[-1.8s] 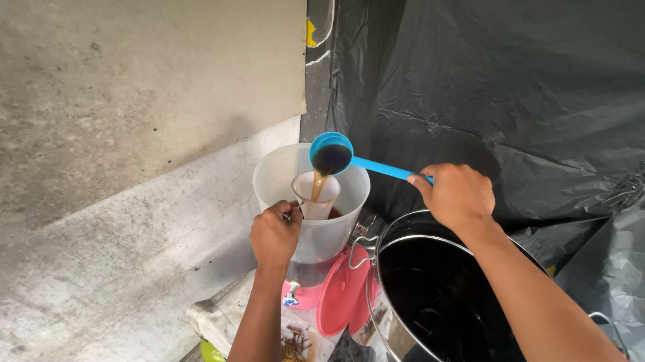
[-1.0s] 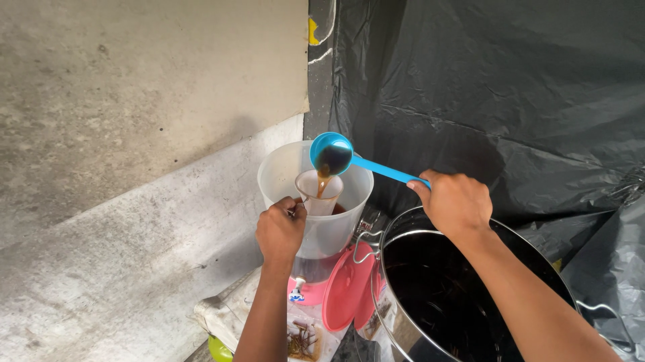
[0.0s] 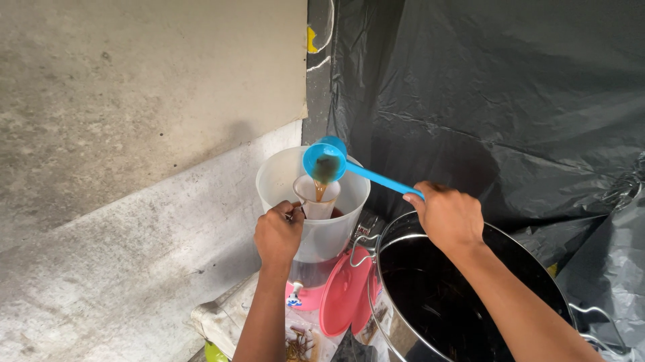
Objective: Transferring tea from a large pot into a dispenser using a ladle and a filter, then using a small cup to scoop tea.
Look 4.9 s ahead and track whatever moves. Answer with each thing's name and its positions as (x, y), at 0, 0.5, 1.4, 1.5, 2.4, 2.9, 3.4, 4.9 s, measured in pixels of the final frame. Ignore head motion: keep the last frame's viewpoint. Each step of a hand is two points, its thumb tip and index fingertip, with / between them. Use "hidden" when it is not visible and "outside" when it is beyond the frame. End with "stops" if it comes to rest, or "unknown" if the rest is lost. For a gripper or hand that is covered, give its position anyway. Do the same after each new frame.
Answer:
blue plastic ladle: (330, 161) (325, 161) (358, 144) (370, 152) (455, 276) (421, 285) (421, 285) (436, 249)
left hand: (294, 213)/(297, 215) (296, 213)/(297, 213) (293, 213)/(299, 210) (294, 213)/(298, 211) (291, 211)/(288, 226) (288, 211)/(284, 227) stops
right hand: (410, 200)/(419, 194) (408, 202)/(419, 195) (456, 192)/(458, 206) (481, 193)/(477, 209) (563, 284)/(562, 271) (514, 318)/(498, 322) (502, 324)/(489, 329) (568, 269)/(574, 288)

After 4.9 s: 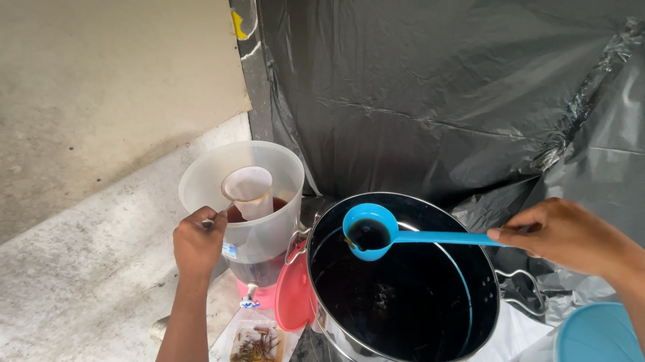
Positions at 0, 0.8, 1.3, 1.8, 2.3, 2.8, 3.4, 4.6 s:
blue plastic ladle: (375, 232) (394, 214) (340, 151) (263, 137) (264, 144) (267, 147) (265, 152) (257, 156)
left hand: (221, 215)/(217, 234) (225, 215)/(233, 214) (231, 213)/(241, 211) (232, 212)/(240, 206) (236, 211)/(237, 211) (237, 211)/(238, 212) (236, 211)/(236, 212) (230, 212)/(234, 214)
right hand: (493, 237)/(501, 254) (516, 223)/(529, 230) (457, 147)/(483, 163) (341, 147)/(360, 144) (348, 160)/(360, 154) (350, 170)/(362, 163) (349, 179)/(361, 169) (347, 200)/(354, 188)

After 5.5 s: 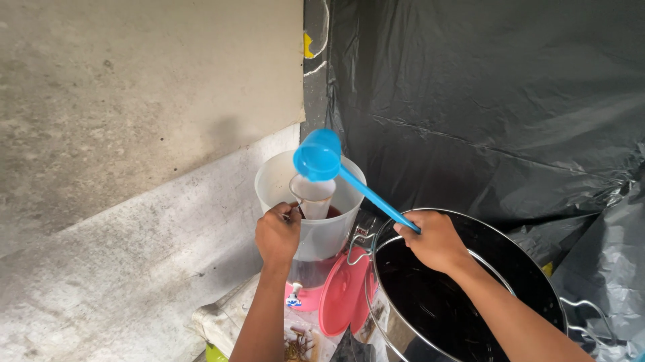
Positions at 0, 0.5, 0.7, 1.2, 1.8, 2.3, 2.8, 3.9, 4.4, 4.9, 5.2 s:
blue plastic ladle: (322, 158) (352, 142) (361, 146) (362, 168) (345, 187) (338, 185) (332, 186) (336, 186) (337, 186) (334, 184) (328, 184)
white cloth tea filter with wire handle: (313, 194) (313, 187) (309, 176) (304, 161) (300, 158) (291, 162) (286, 161) (301, 160) (303, 160) (304, 158) (296, 159)
left hand: (296, 212)/(296, 212) (291, 207)/(293, 210) (288, 195)/(290, 198) (279, 178)/(280, 194) (275, 178)/(278, 194) (268, 188)/(273, 200) (264, 189)/(269, 204) (280, 189)/(287, 204) (284, 187)/(289, 205) (285, 185)/(289, 204) (277, 187)/(281, 206)
right hand: (400, 226)/(400, 232) (406, 231)/(401, 239) (415, 234)/(409, 242) (413, 255)/(401, 256) (367, 269)/(352, 258) (334, 278)/(322, 261) (326, 292)/(317, 271) (321, 290)/(312, 267) (324, 284)/(314, 265) (320, 283)/(311, 266) (315, 282)/(307, 265)

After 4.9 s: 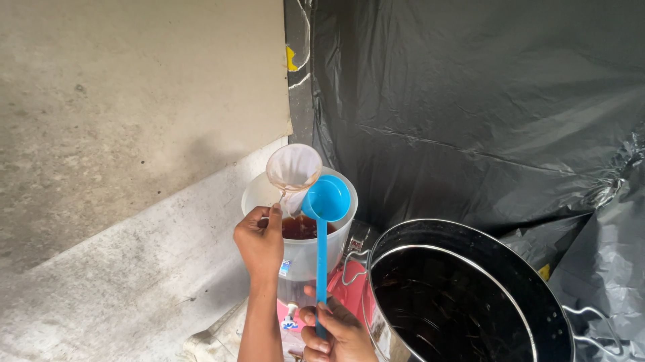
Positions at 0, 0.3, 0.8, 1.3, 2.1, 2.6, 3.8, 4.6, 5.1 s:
blue plastic ladle: (326, 201) (320, 202) (288, 205) (279, 206) (284, 207) (286, 206) (285, 201) (276, 199) (274, 198)
white cloth tea filter with wire handle: (293, 176) (285, 178) (256, 182) (251, 182) stops
left hand: (275, 206)/(280, 226) (267, 208)/(273, 229) (238, 212)/(244, 228) (236, 210)/(240, 225) (234, 209)/(238, 226) (232, 209)/(237, 223) (234, 209)/(241, 224) stops
right hand: (318, 308)/(307, 289) (313, 307)/(303, 289) (296, 292)/(280, 279) (296, 274)/(285, 271) (304, 272)/(292, 266) (305, 277)/(290, 270) (306, 282)/(296, 279) (304, 270)/(295, 269) (306, 267)/(301, 268)

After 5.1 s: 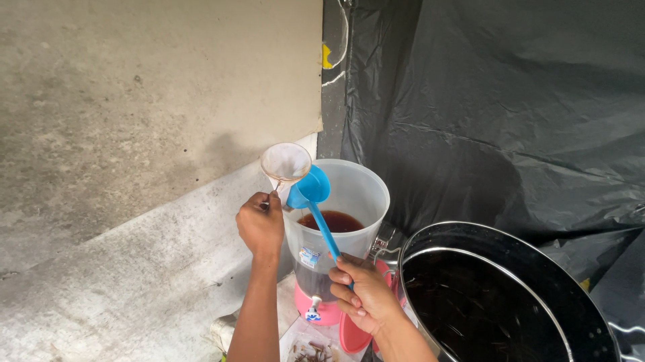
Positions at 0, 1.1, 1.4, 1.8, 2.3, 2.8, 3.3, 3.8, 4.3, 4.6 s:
blue plastic ladle: (309, 189) (311, 190) (311, 190) (312, 191) (324, 192) (311, 189) stops
right hand: (337, 258)/(332, 258) (340, 259)/(327, 257) (341, 261)/(325, 258) (341, 262)/(323, 256) (352, 264)/(334, 252) (338, 257)/(328, 252) stops

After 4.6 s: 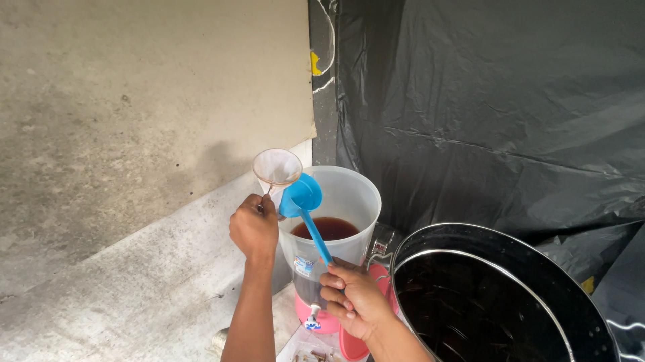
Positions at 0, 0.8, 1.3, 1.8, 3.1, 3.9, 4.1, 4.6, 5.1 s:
blue plastic ladle: (301, 197) (303, 201) (319, 197) (335, 195) (341, 176) (340, 184) (340, 183) (346, 188) (357, 158)
white cloth tea filter with wire handle: (276, 174) (273, 173) (277, 173) (297, 186) (294, 185) (296, 189) (298, 190) (304, 191) (306, 189)
left hand: (264, 199)/(268, 211) (262, 198)/(267, 215) (264, 200)/(267, 219) (280, 212)/(284, 227) (280, 215)/(281, 225) (283, 219)/(285, 230) (284, 220)/(285, 232) (290, 225)/(291, 232) (288, 224)/(291, 233)
right hand: (328, 265)/(327, 264) (329, 270)/(335, 264) (345, 263)/(352, 265) (364, 265)/(367, 266) (391, 271)/(378, 250) (408, 268)/(398, 235) (410, 259)/(399, 229) (431, 231)/(416, 219) (433, 209)/(419, 195)

